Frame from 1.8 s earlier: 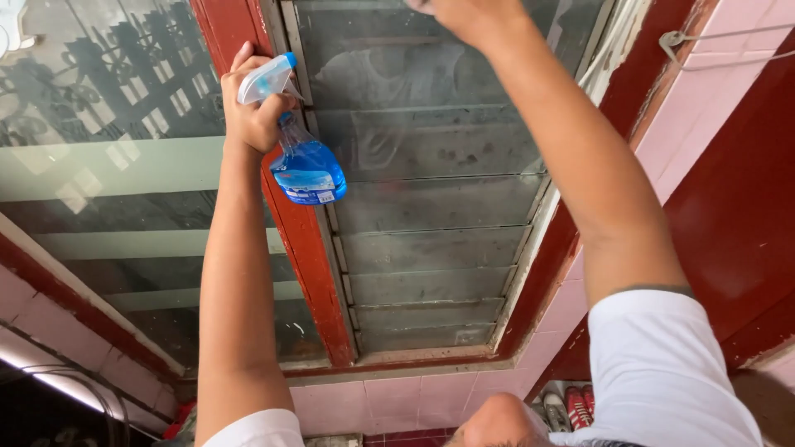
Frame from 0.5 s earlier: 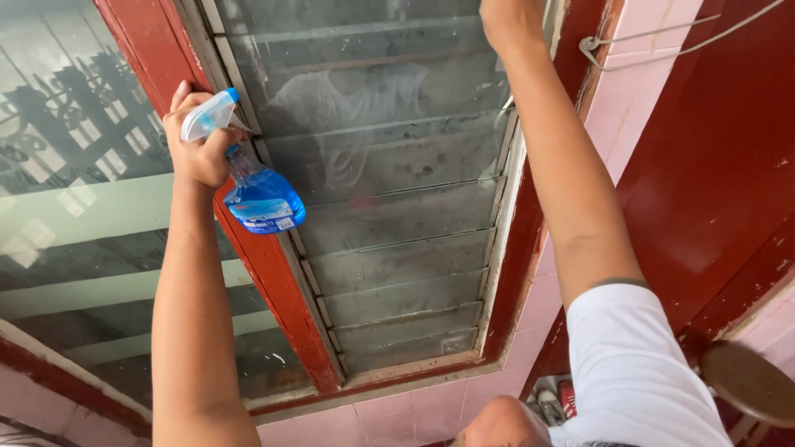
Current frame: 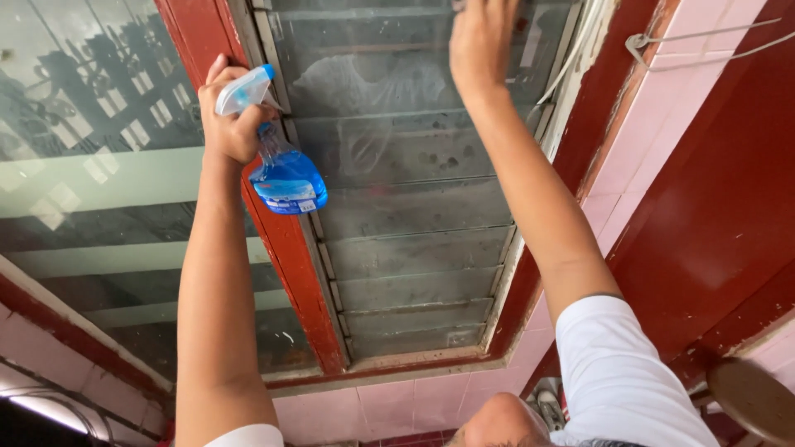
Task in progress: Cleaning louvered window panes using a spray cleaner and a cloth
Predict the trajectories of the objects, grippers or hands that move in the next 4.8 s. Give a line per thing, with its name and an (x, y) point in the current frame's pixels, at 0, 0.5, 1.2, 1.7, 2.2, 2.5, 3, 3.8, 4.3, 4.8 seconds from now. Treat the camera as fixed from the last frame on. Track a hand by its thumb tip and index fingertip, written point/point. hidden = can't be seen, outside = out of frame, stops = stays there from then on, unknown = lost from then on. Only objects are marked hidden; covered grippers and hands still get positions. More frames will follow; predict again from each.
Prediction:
blue glass cleaner spray bottle: (278, 160) (275, 160) (277, 190) (430, 203) (392, 169) (298, 174) (273, 176) (257, 166) (249, 153) (242, 158)
pinkish patterned cleaning cloth: (458, 5) (506, 112) (571, 261) (548, 252) (568, 282) (523, 246) (375, 64) (507, 65) (313, 67) (409, 92)
left hand: (266, 111)/(272, 110) (261, 111)/(266, 108) (278, 137)/(289, 109) (452, 146)/(456, 139) (405, 111)/(404, 111) (296, 117)/(292, 124) (260, 117)/(269, 113) (242, 109)/(261, 108) (229, 96)/(247, 96) (228, 102)/(248, 103)

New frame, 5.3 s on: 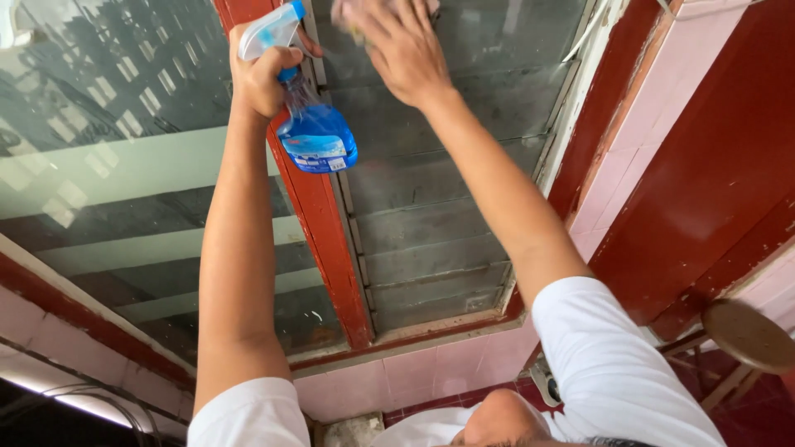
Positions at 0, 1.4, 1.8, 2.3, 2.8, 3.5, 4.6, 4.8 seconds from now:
pinkish patterned cleaning cloth: (373, 12) (544, 16) (560, 14) (493, 23) (576, 4) (372, 26) (366, 23) (386, 22)
right hand: (373, 52)/(338, 27) (520, 33)/outside (550, 13)/outside (485, 47)/(487, 2) (563, 18)/outside (368, 47)/(355, 10) (376, 34)/(342, 36) unknown

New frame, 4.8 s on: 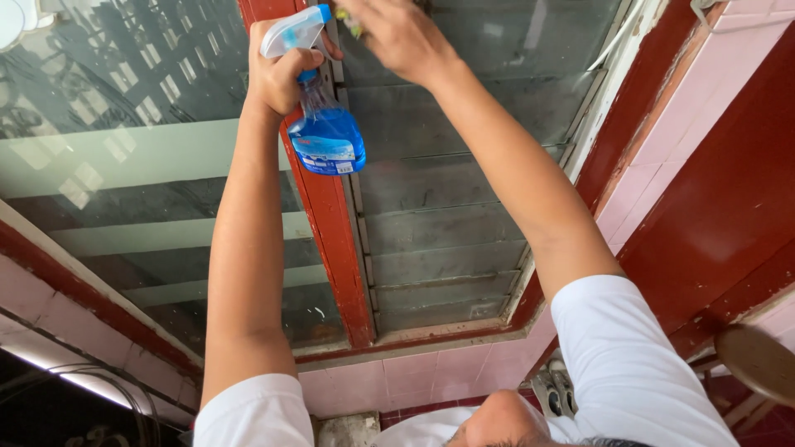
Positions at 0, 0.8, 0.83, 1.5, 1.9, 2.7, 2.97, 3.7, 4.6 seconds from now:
blue glass cleaner spray bottle: (319, 118) (330, 106) (332, 105) (340, 103) (342, 100) (341, 98) (345, 98) (347, 98) (341, 104)
pinkish patterned cleaning cloth: (412, 20) (481, 20) (492, 16) (627, 12) outside (594, 0) (594, 2) (527, 1) (408, 29)
left hand: (316, 61)/(336, 57) (321, 41)/(339, 44) (322, 41)/(340, 46) (327, 42)/(342, 40) (326, 38)/(345, 35) (321, 31)/(339, 30) (326, 34)/(341, 28) (331, 26)/(350, 22) (328, 40)/(347, 37)

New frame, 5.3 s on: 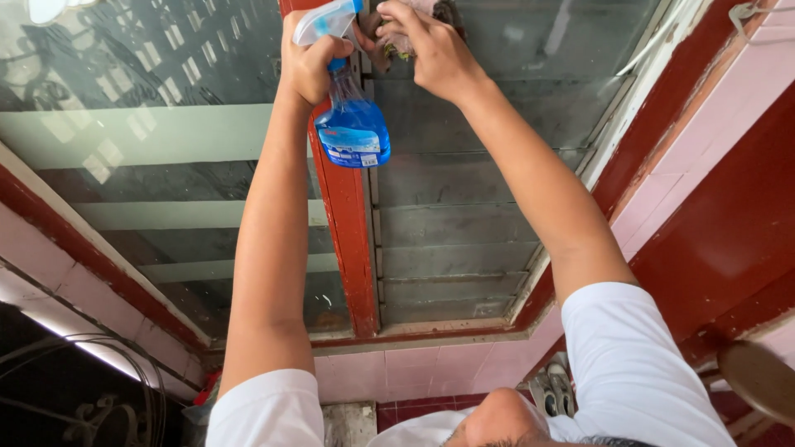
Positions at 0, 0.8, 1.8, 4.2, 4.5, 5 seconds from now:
pinkish patterned cleaning cloth: (407, 27) hidden (511, 39) (649, 26) (625, 34) (519, 29)

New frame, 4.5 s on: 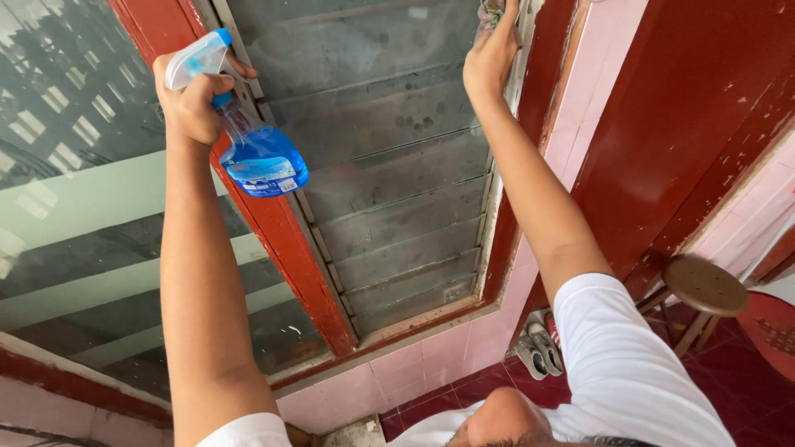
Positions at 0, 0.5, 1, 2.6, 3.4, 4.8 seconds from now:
pinkish patterned cleaning cloth: (492, 17) (392, 32) (483, 25) hidden (261, 55) (438, 130)
left hand: (226, 88)/(246, 81) (225, 89)/(247, 77) (223, 90)/(243, 85) (215, 91)/(231, 88) stops
right hand: (490, 32)/outside (401, 50)/(407, 15) (489, 32)/(506, 0) unknown

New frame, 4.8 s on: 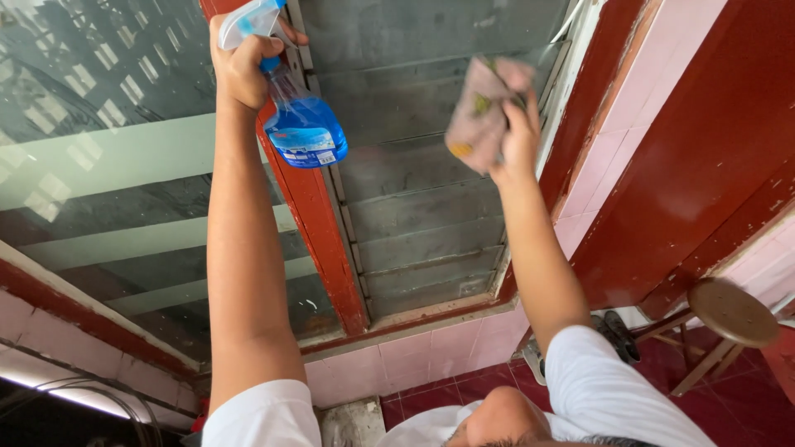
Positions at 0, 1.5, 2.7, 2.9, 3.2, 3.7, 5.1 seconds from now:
blue glass cleaner spray bottle: (294, 110) (483, 290) (479, 323) (489, 320) (482, 309) (494, 311) (470, 309)
pinkish patterned cleaning cloth: (487, 112) (508, 246) (534, 286) (527, 289) (503, 277) (511, 274) (515, 276)
left hand: (275, 49)/(296, 45) (499, 256)/(487, 253) (514, 288)/(499, 273) (526, 296)/(510, 279) (500, 270)/(483, 273) (508, 283)/(490, 280) (495, 283)/(480, 276)
right hand: (500, 102)/(510, 77) (518, 233)/(517, 217) (534, 258)/(500, 229) (521, 256)/(490, 227) (534, 247)/(508, 237) (520, 271)/(506, 233) (519, 261)/(517, 254)

